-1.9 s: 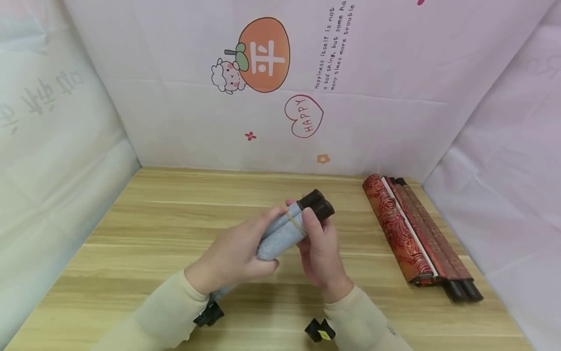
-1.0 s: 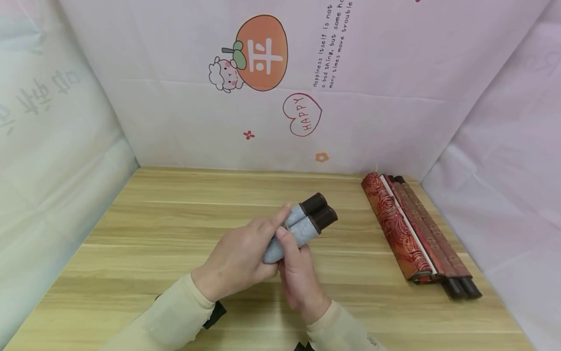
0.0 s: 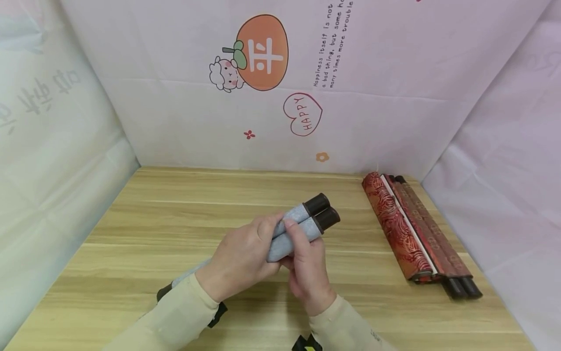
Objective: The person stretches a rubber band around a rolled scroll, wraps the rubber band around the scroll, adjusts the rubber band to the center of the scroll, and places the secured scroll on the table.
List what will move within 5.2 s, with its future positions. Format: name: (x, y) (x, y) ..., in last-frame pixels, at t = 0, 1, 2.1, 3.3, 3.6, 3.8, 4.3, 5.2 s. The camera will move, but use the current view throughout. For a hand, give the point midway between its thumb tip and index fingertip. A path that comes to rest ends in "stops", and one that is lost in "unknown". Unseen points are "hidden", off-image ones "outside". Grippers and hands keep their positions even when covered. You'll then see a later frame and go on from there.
light blue rolled scroll with dark ends: (260, 252) (276, 238) (275, 241) (276, 245) (275, 245) (275, 245) (282, 246) (285, 243)
yellow rubber band: (312, 218) (320, 207) (315, 211) (308, 218) (306, 218) (305, 218) (310, 222) (301, 226)
left hand: (284, 236) (259, 246) (260, 249) (257, 253) (258, 252) (259, 253) (265, 259) (267, 255)
right hand: (290, 221) (326, 203) (311, 213) (305, 221) (303, 223) (311, 220) (317, 212) (291, 227)

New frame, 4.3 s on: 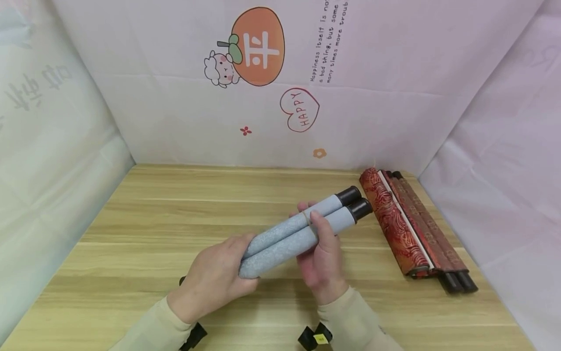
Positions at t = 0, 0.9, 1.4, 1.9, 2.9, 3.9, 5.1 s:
light blue rolled scroll with dark ends: (280, 244) (282, 241) (283, 239) (283, 241) (282, 241) (291, 239) (291, 237)
yellow rubber band: (308, 219) (298, 223) (299, 220) (300, 221) (293, 227) (295, 228) (289, 229)
left hand: (262, 256) (264, 252) (265, 251) (265, 253) (264, 249) (276, 258) (275, 251)
right hand: (314, 209) (288, 224) (298, 223) (305, 215) (285, 229) (300, 218) (295, 225)

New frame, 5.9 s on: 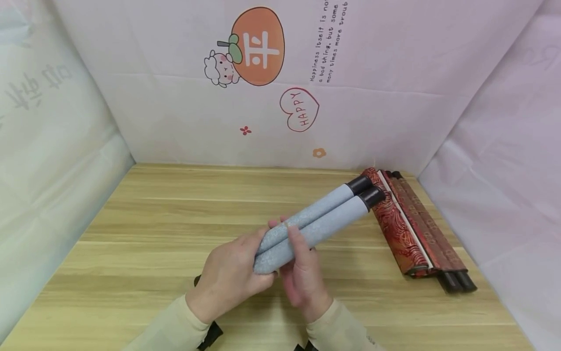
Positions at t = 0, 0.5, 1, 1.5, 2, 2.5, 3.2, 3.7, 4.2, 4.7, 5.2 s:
light blue rolled scroll with dark ends: (294, 235) (287, 232) (290, 232) (292, 227) (283, 226) (283, 230) (277, 228) (279, 226) (291, 226) (324, 212) (360, 214)
yellow rubber band: (289, 227) (288, 225) (289, 223) (288, 222) (283, 220) (279, 222) (278, 220) (279, 218) (291, 219) (322, 205) (355, 206)
left hand: (276, 252) (271, 242) (274, 245) (287, 262) (290, 259) (289, 264) (290, 262) (290, 256) (301, 270) (297, 269) (283, 286)
right hand: (292, 223) (294, 224) (289, 229) (287, 227) (295, 214) (293, 227) (297, 223) (282, 228) (288, 230) (323, 221) (367, 221)

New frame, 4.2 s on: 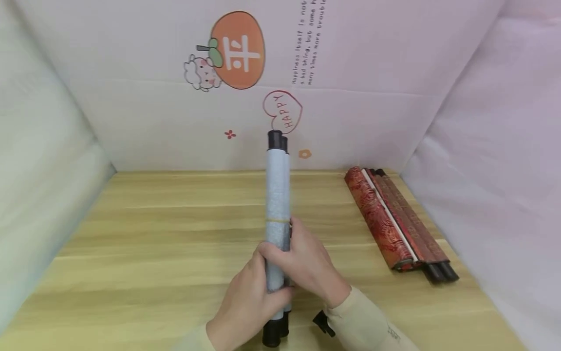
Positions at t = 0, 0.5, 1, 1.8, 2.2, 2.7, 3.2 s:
light blue rolled scroll with dark ends: (278, 228) (311, 212) (347, 213) (352, 218) stops
yellow rubber band: (278, 220) (309, 206) (341, 205) (344, 210) hidden hidden hidden
left hand: (290, 271) (286, 270) (272, 289) (272, 298) (269, 295) (266, 294) (252, 281)
right hand: (275, 232) (310, 222) (354, 219) (353, 217) (353, 215) (357, 215) (356, 212)

